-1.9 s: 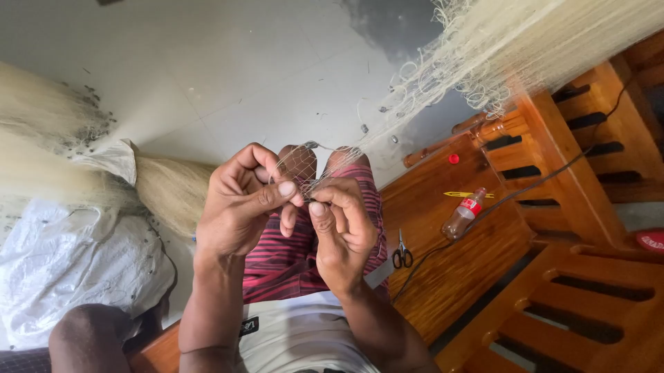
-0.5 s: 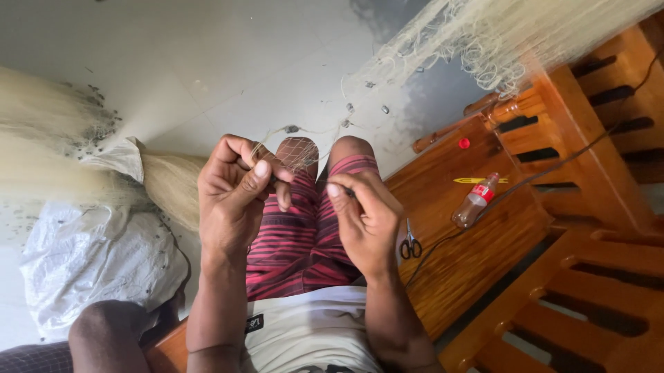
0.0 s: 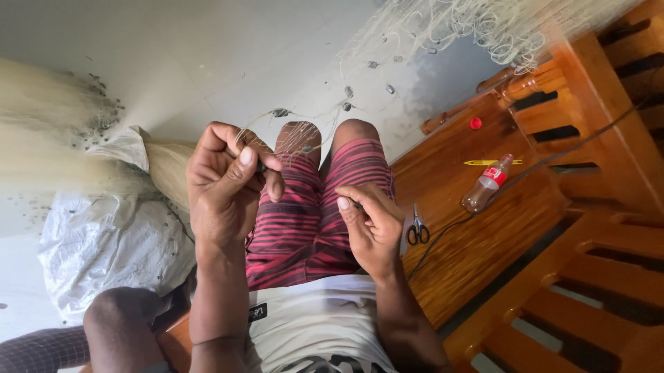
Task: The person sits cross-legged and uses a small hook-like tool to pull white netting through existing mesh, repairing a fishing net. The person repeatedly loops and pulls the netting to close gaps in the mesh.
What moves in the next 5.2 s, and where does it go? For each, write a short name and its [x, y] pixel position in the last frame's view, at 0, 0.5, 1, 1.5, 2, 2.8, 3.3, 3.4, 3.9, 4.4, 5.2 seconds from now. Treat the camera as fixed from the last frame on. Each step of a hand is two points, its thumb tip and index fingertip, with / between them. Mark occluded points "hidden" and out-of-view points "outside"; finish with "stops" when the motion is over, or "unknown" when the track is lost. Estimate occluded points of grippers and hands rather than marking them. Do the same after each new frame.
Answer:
white fishing net with small lead weights: [446, 16] [429, 30] [446, 21] [448, 27] [453, 21] [451, 22] [444, 39] [443, 39] [446, 26] [433, 21] [440, 22]
small dark netting needle: [358, 205] [366, 214] [368, 212] [375, 208] [378, 210] [370, 239] [355, 243] [352, 244] [335, 249] [398, 202] [300, 185]
left hand: [246, 151]/[235, 151] [248, 155]/[237, 155] [283, 155]/[282, 128] [280, 153]/[285, 154] [276, 159]/[279, 160] [289, 165]/[287, 168] [306, 172]/[301, 178] [311, 177]/[303, 182] [260, 150]/[264, 159] [268, 169]/[272, 152] [265, 181]/[270, 167]
right hand: [342, 199]/[337, 192] [347, 208]/[343, 198] [351, 205]/[346, 198] [358, 200]/[352, 192] [358, 200]/[353, 194] [353, 232]/[345, 227] [313, 268]/[302, 260] [308, 266]/[301, 258] [333, 252]/[325, 247] [379, 200]/[374, 189] [320, 182]/[294, 177]

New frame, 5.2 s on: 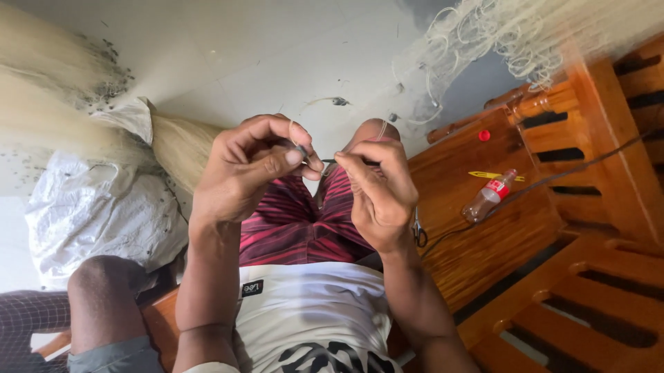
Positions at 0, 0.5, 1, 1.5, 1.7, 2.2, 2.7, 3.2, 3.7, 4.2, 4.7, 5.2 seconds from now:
white fishing net with small lead weights: [488, 23] [487, 16] [491, 19] [479, 9] [479, 10] [494, 1] [551, 4] outside outside outside outside outside
small dark netting needle: [334, 161] [323, 169] [434, 175] [587, 184] [630, 172] [469, 112] [218, 20] [367, 125] [341, 141] [419, 139] [341, 121] [368, 107]
left hand: [297, 155]/[302, 143] [300, 160]/[304, 146] [289, 151]/[292, 135] [274, 150]/[272, 141] [275, 151]/[259, 146] [298, 166]/[268, 149] [302, 134]/[292, 137] [298, 120]/[291, 129] [310, 124]/[300, 131] [293, 116]/[286, 106] [305, 117]/[290, 111] [293, 119]/[278, 114]
right hand: [352, 160]/[329, 152] [336, 176]/[333, 160] [373, 266]/[386, 278] [576, 192]/[594, 174] [618, 182]/[637, 161] [661, 92]/outside [300, 31]/outside [357, 130]/[328, 127] [343, 145]/[341, 120] [444, 151]/[437, 139] [338, 119]/[339, 107] [359, 88]/[356, 95]

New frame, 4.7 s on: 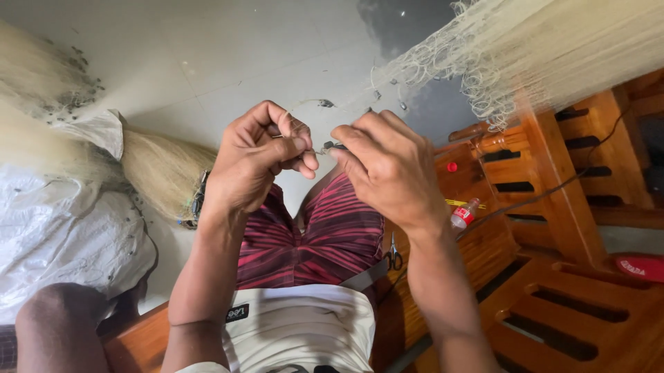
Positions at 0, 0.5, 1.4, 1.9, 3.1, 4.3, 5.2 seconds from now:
white fishing net with small lead weights: [477, 47] [475, 47] [482, 47] [475, 48] [490, 76] [496, 63] [502, 87]
small dark netting needle: [337, 146] [362, 136] [408, 123] [437, 144] [375, 219] [414, 250] [286, 252]
left hand: [304, 140]/[290, 134] [293, 141]/[281, 136] [288, 145]/[273, 136] [292, 151]/[281, 139] [309, 179]/[308, 162] [300, 180]/[290, 163] [324, 223]/[309, 198]
right hand: [334, 144]/[336, 134] [355, 119]/[353, 125] [386, 105]/[393, 107] [409, 129]/[416, 126] [356, 215]/[355, 210] [390, 259]/[389, 242] [278, 245]/[277, 216]

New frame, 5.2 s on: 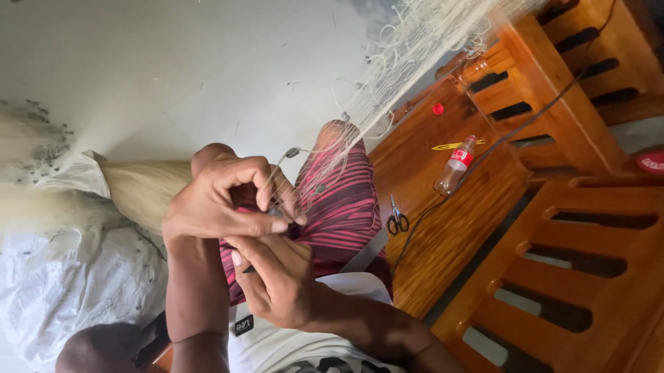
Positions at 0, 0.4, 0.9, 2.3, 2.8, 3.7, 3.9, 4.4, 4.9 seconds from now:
white fishing net with small lead weights: [441, 23] [440, 16] outside [408, 10] [412, 8] [404, 3] outside [409, 3] [406, 7]
small dark netting needle: [249, 268] [255, 284] [205, 275] [261, 192] [261, 219] [261, 272] [236, 270] [280, 230] [269, 205]
left hand: [283, 229]/[256, 209] [280, 211]/[260, 200] [260, 184]/[240, 186] [250, 183]/[239, 176] [245, 182]/[229, 179] [241, 204]/[219, 195] [231, 211]/[210, 205] [246, 210]/[208, 202] [254, 210]/[214, 200]
right hand: [241, 262]/[227, 236] [240, 281]/[236, 253] [192, 275]/[190, 233] [267, 196]/[271, 182] [249, 325]/[245, 312] [264, 278]/[260, 255] [238, 275]/[237, 256] [283, 239]/[278, 228] [270, 215]/[269, 198]

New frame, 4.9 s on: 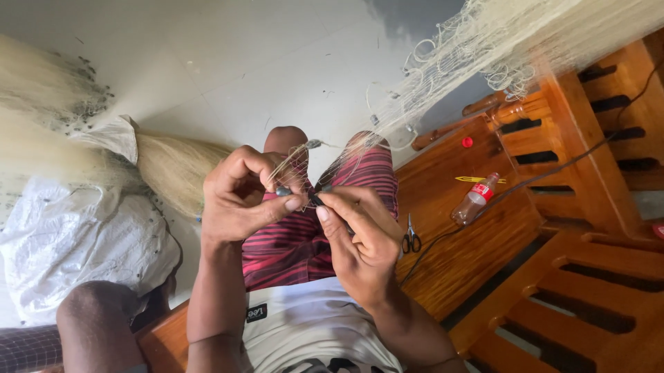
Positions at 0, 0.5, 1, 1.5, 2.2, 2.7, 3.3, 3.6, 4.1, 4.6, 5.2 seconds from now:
white fishing net with small lead weights: [488, 39] [481, 38] [482, 43] [477, 39] [467, 49] [455, 54] [456, 57] [459, 61] [458, 61] [461, 64] [456, 76]
small dark netting needle: [320, 201] [316, 199] [307, 201] [396, 281] [336, 216] [342, 226] [340, 247] [327, 249] [343, 262] [377, 252] [396, 223]
left hand: [300, 203]/[266, 188] [298, 204]/[270, 190] [311, 199]/[291, 185] [296, 183]/[280, 176] [292, 186]/[270, 173] [290, 190]/[269, 174] [285, 198]/[270, 181] [295, 204]/[275, 186] [298, 206]/[276, 186] [287, 209]/[274, 188] [295, 210]/[275, 190]
right hand: [319, 211]/[321, 194] [321, 200]/[315, 193] [314, 205]/[312, 191] [378, 286]/[397, 269] [316, 210]/[312, 206] [315, 221]/[310, 219] [315, 247]/[311, 240] [303, 249]/[296, 241] [313, 259]/[308, 250] [356, 258]/[349, 240] [370, 231]/[361, 217]

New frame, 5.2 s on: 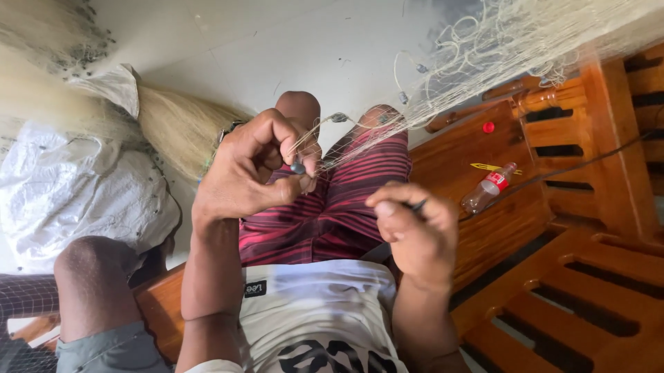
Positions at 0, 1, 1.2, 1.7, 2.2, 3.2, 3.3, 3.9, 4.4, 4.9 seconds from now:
white fishing net with small lead weights: [514, 39] [520, 36] [537, 18] outside outside [559, 15] [562, 18] outside outside outside
small dark netting needle: [415, 207] [428, 214] [393, 209] [389, 187] [383, 158] hidden hidden [352, 159] [391, 230] [392, 189]
left hand: [305, 185]/[285, 161] [301, 185]/[284, 169] [298, 171]/[269, 160] [317, 155]/[287, 140] [313, 161]/[282, 150] [316, 197]/[301, 155] [321, 204]/[299, 156] [325, 172]/[299, 157] [323, 163]/[298, 150] [321, 146]/[295, 138]
right hand: [385, 213]/[377, 198] [397, 231]/[391, 215] [372, 216]/[365, 200] [401, 161]/[397, 155] [362, 155]/[353, 153] [214, 355]/[212, 357] [213, 361]/[214, 358] [358, 165]/[355, 149] [382, 223]/[386, 214] [378, 192]/[384, 168]

